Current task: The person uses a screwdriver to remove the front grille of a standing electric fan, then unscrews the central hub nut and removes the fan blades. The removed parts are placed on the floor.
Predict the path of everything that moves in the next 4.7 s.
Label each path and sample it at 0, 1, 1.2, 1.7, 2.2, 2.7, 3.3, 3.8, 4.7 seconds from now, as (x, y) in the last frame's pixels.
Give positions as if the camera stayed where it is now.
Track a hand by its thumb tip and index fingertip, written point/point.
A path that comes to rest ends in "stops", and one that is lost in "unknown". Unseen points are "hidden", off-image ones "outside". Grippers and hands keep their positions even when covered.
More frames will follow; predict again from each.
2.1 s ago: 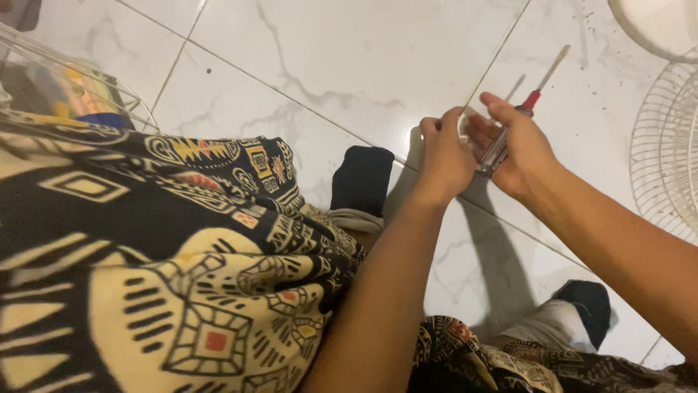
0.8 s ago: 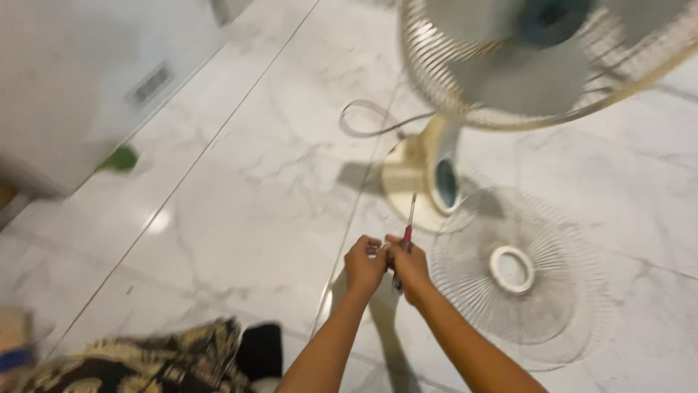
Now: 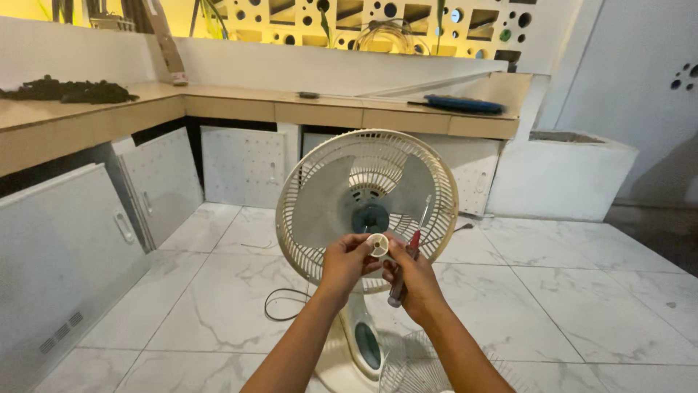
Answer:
red-collared screwdriver: (411, 249) (509, 309) (508, 358) outside outside outside outside hidden hidden
white plastic hub nut: (377, 245) (489, 301) (488, 352) outside outside hidden hidden hidden hidden
left hand: (370, 242)/(374, 240) (482, 318)/(484, 291) (489, 364)/(485, 344) outside outside outside (465, 376)/(485, 335) (413, 310)/(430, 264) (355, 270)/(341, 223)
right hand: (394, 245)/(383, 239) (491, 300)/(483, 301) (490, 350)/(487, 354) outside outside outside (470, 351)/(487, 321) (416, 285)/(430, 249) (350, 244)/(358, 203)

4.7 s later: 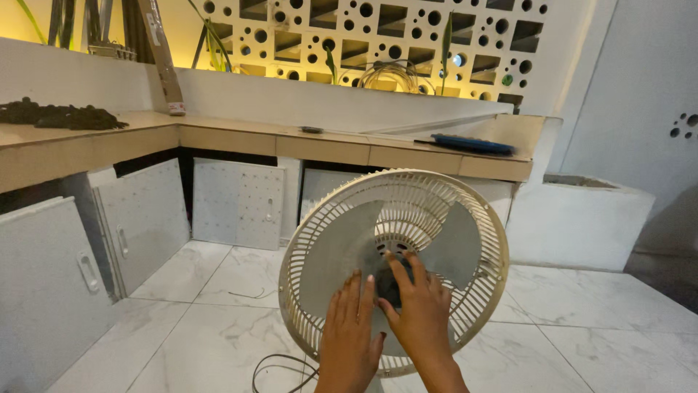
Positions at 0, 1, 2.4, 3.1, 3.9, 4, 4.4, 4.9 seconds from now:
gray three-blade fan propeller: (393, 281) (396, 289) (397, 300) (398, 308) (420, 361) (426, 362) (442, 317) (442, 284)
left hand: (385, 337)/(368, 277) (385, 303)/(371, 294) (395, 312)/(371, 304) (394, 318)/(376, 291) (387, 349)/(407, 343) (402, 364)/(408, 343) (446, 330)/(418, 293) (440, 286)/(415, 253)
right hand: (378, 304)/(389, 250) (391, 298)/(412, 258) (402, 306)/(412, 271) (419, 333)/(425, 281) outside/(453, 304) outside/(459, 303) (469, 346)/(474, 300) (467, 291)/(452, 302)

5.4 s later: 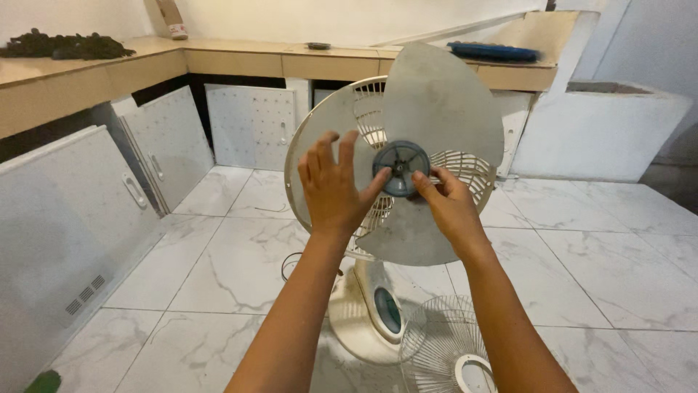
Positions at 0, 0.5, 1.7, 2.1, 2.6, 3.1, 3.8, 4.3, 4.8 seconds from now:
gray three-blade fan propeller: (400, 168) (421, 190) (523, 384) (503, 388) (506, 379) (506, 379) (505, 375) (520, 330) (520, 330)
left hand: (386, 172)/(352, 141) (393, 189)/(349, 169) (479, 390)/(450, 347) outside/(450, 354) (494, 344)/(498, 362) (514, 365)/(512, 342) (451, 370)/(429, 346) (500, 316)/(513, 285) (421, 244)/(425, 197)
right hand: (418, 174)/(415, 175) (436, 198)/(438, 186) (535, 384)/outside outside (506, 359)/(489, 358) (543, 353)/(497, 338) outside/(515, 372) (511, 306)/(544, 285) (435, 219)/(463, 184)

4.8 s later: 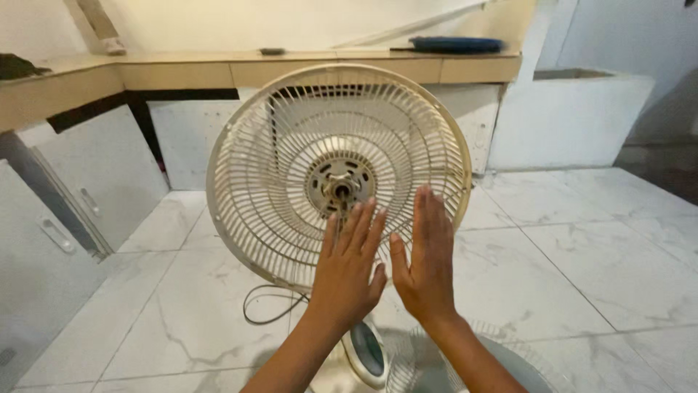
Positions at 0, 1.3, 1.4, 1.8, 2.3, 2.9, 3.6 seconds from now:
left hand: (382, 268)/(380, 211) (283, 293)/(274, 258) (287, 290)/(277, 255) (335, 242)/(325, 196) (326, 256)/(307, 201) (332, 233)/(315, 178) (339, 238)/(320, 180)
right hand: (394, 237)/(423, 191) (356, 256)/(367, 226) (360, 256)/(365, 231) (332, 230)/(349, 185) (370, 229)/(371, 186) (360, 210)/(353, 191) (354, 194)/(349, 189)

